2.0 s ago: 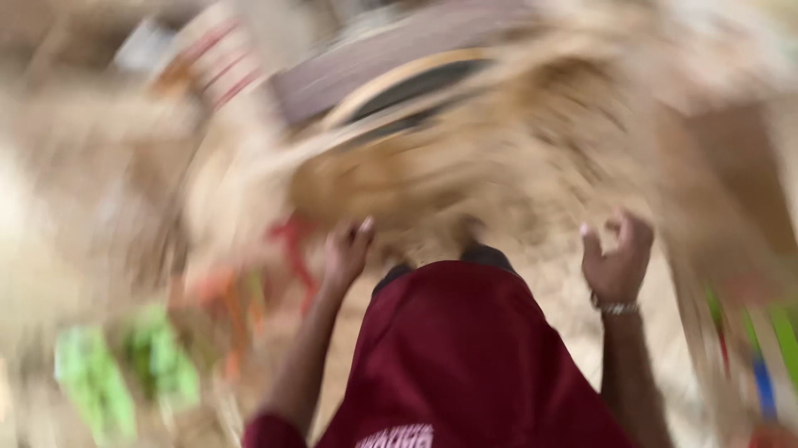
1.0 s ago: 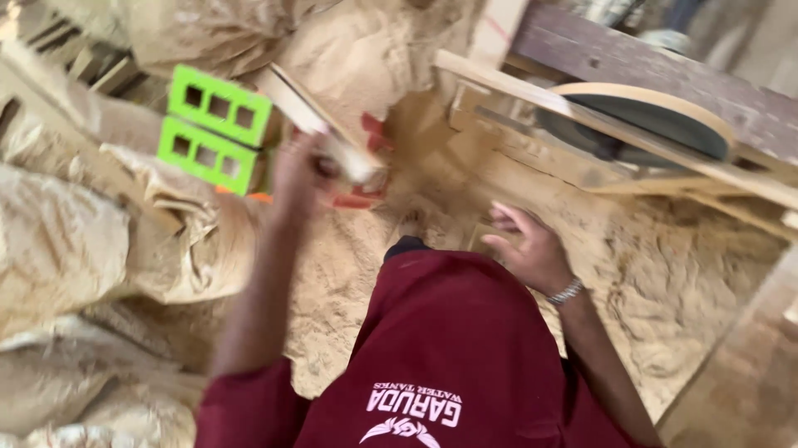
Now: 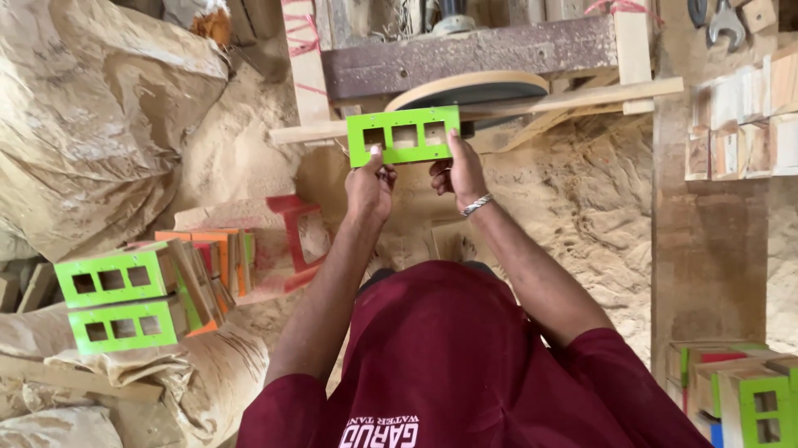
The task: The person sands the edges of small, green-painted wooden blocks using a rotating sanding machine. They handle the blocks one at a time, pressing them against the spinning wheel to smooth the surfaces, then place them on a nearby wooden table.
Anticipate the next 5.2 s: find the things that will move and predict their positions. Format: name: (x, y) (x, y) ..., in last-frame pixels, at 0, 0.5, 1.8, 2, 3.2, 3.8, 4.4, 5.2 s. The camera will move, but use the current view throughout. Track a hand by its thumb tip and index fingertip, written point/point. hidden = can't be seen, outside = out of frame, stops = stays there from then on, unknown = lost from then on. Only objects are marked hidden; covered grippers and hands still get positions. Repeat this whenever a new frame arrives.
green-faced wooden block with three square holes: (404, 136) (419, 122) (534, 170) (481, 176) (520, 101) (615, 122) (485, 178) (479, 135)
left hand: (377, 151)/(379, 152) (393, 147)/(394, 145) (490, 182)/(487, 159) (435, 199)/(438, 177) (488, 130)/(488, 131) (531, 164)/(530, 167) (461, 167)/(470, 169) (463, 139)/(465, 148)
right hand: (453, 132)/(438, 150) (469, 119)/(457, 129) (604, 168)/(581, 145) (545, 199)/(524, 168) (572, 99)/(547, 118) (644, 125)/(639, 135) (496, 166)/(474, 173) (497, 127)/(478, 154)

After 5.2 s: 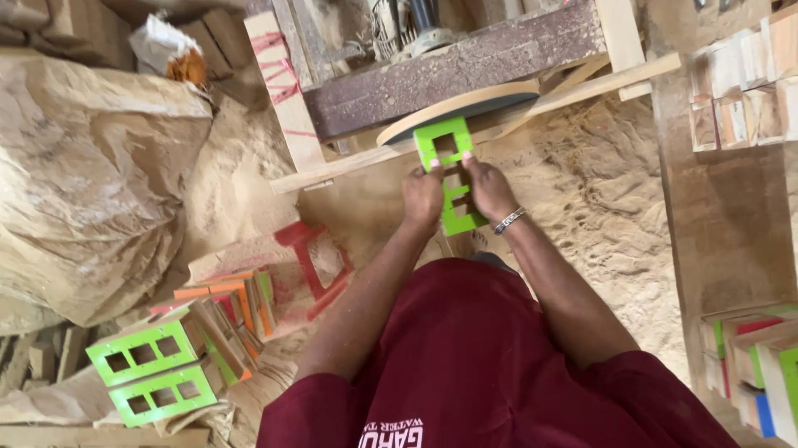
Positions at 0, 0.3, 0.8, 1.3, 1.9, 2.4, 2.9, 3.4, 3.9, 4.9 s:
green-faced wooden block with three square holes: (451, 174) (478, 161) (514, 146) (444, 223) (379, 166) (431, 153) (483, 124) (523, 113) (499, 222) (391, 144)
left hand: (439, 168)/(443, 173) (464, 153)/(466, 159) (500, 131)/(495, 144) (421, 227)/(424, 213) (367, 181)/(362, 170) (419, 171)/(404, 161) (471, 141)/(453, 139) (508, 133)/(494, 125) (454, 233)/(446, 204) (373, 160)/(375, 152)
right hand: (471, 154)/(456, 181) (499, 141)/(483, 167) (538, 124)/(519, 148) (480, 213)/(487, 182) (429, 151)/(425, 175) (485, 131)/(473, 156) (543, 102)/(525, 124) (587, 97)/(564, 123) (563, 249)/(542, 182) (439, 129)/(429, 145)

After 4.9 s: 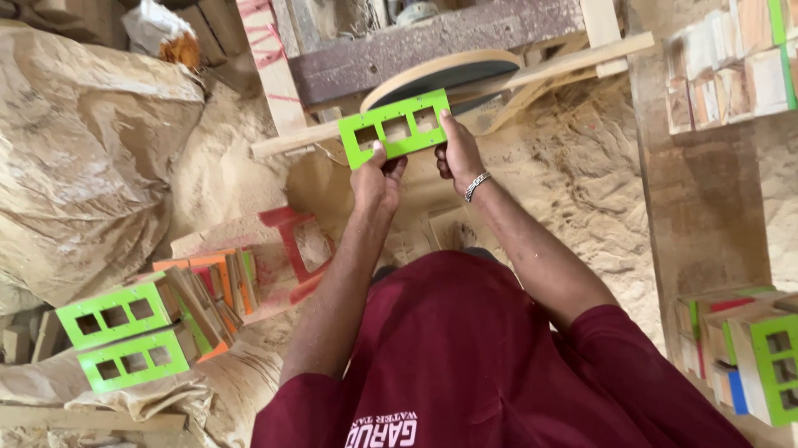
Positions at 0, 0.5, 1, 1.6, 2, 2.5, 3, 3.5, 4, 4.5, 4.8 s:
green-faced wooden block with three square holes: (395, 128) (400, 133) (443, 116) (493, 110) (528, 100) (589, 140) (540, 173) (529, 174) (532, 170) (538, 160) (536, 157)
left hand: (376, 144)/(378, 138) (385, 147)/(380, 139) (429, 131)/(418, 123) (482, 123)/(463, 120) (519, 112)/(503, 109) (553, 160)/(539, 128) (490, 185)/(485, 163) (464, 174)/(472, 160) (454, 172)/(473, 158) (477, 189)/(444, 141) (478, 186)/(446, 139)
right hand: (444, 111)/(434, 129) (447, 112)/(438, 140) (494, 93)/(483, 122) (550, 89)/(529, 106) (587, 81)/(564, 98) (661, 135)/(624, 124) (585, 185)/(598, 125) (566, 200)/(593, 128) (562, 193)/(590, 130) (571, 180)/(603, 136) (571, 176)/(599, 137)

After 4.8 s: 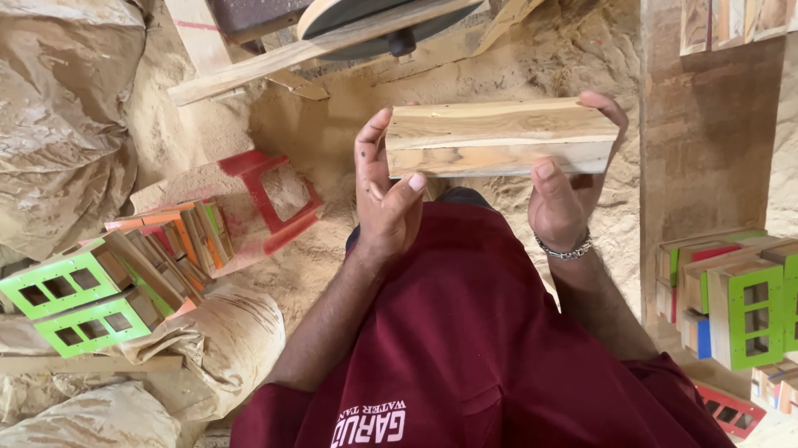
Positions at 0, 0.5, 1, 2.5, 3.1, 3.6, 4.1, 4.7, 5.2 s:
green-faced wooden block with three square holes: (500, 138) (446, 104) (393, 62) (458, 33) (493, 134) (446, 158) (370, 110) (373, 104) (425, 88)
left hand: (423, 178)/(387, 110) (396, 132)/(392, 125) (345, 86)/(371, 93) (424, 56)/(436, 69) (423, 170)/(404, 141) (415, 192)/(404, 146) (350, 112)/(368, 114) (360, 101)/(369, 110) (409, 89)/(408, 95)
right hand: (544, 164)/(586, 108) (501, 99)/(491, 97) (445, 36)/(438, 73) (519, 5)/(502, 46) (551, 147)/(573, 85) (451, 188)/(464, 117) (382, 86)/(376, 110) (385, 74)/(382, 111) (441, 63)/(434, 95)

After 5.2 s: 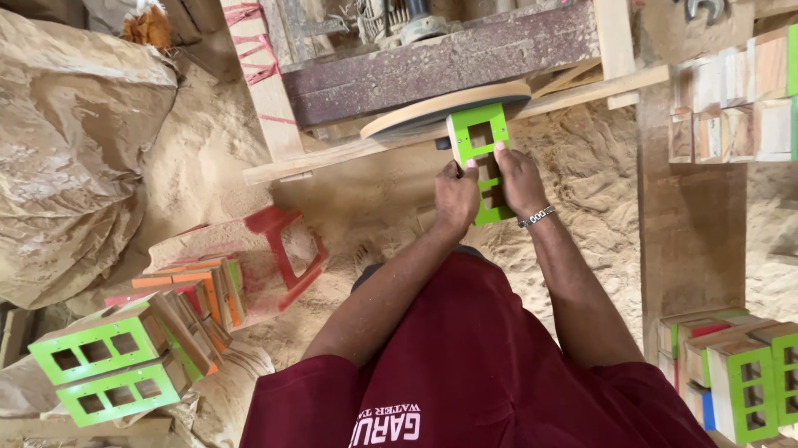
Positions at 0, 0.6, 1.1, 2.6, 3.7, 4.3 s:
green-faced wooden block with three square holes: (483, 163) (540, 142) (479, 211) (477, 159) (463, 203) (419, 144)
left hand: (472, 165)/(464, 165) (528, 154)/(518, 148) (462, 230)/(457, 201) (468, 160)/(447, 159) (435, 220)/(440, 213) (389, 155)/(398, 147)
right hand: (501, 146)/(487, 168) (565, 138)/(544, 144) (498, 219)/(488, 198) (500, 144)/(485, 161) (481, 224)/(502, 205) (468, 144)/(445, 144)

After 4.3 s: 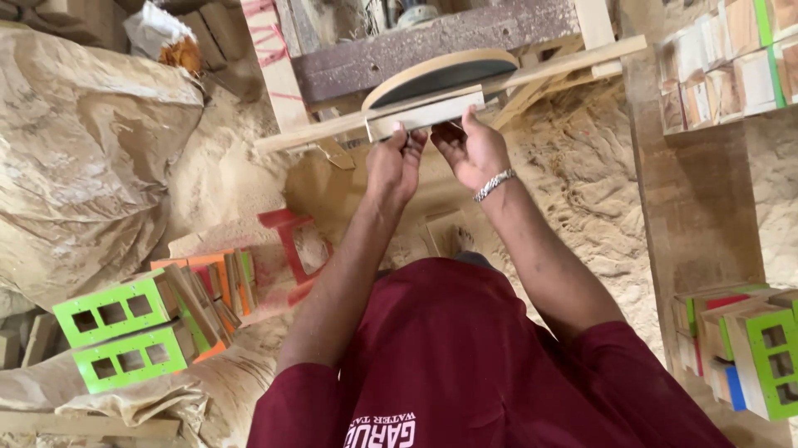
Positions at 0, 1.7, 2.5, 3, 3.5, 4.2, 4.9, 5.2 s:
green-faced wooden block with three square holes: (425, 113) (662, 154) hidden hidden hidden hidden hidden hidden
green-faced wooden block with three square holes: (112, 311) (112, 311) (112, 311) (112, 311) (112, 311) (236, 180) (394, 102) (388, 67)
left hand: (398, 125)/(407, 120) (554, 176)/(563, 180) (430, 190)/(428, 189) (357, 194)/(355, 187) (181, 308)/(138, 330) (314, 198)/(284, 194) (372, 131)/(366, 132) (362, 90)/(365, 93)
right hand: (470, 107)/(450, 112) (715, 195)/(692, 178) unknown

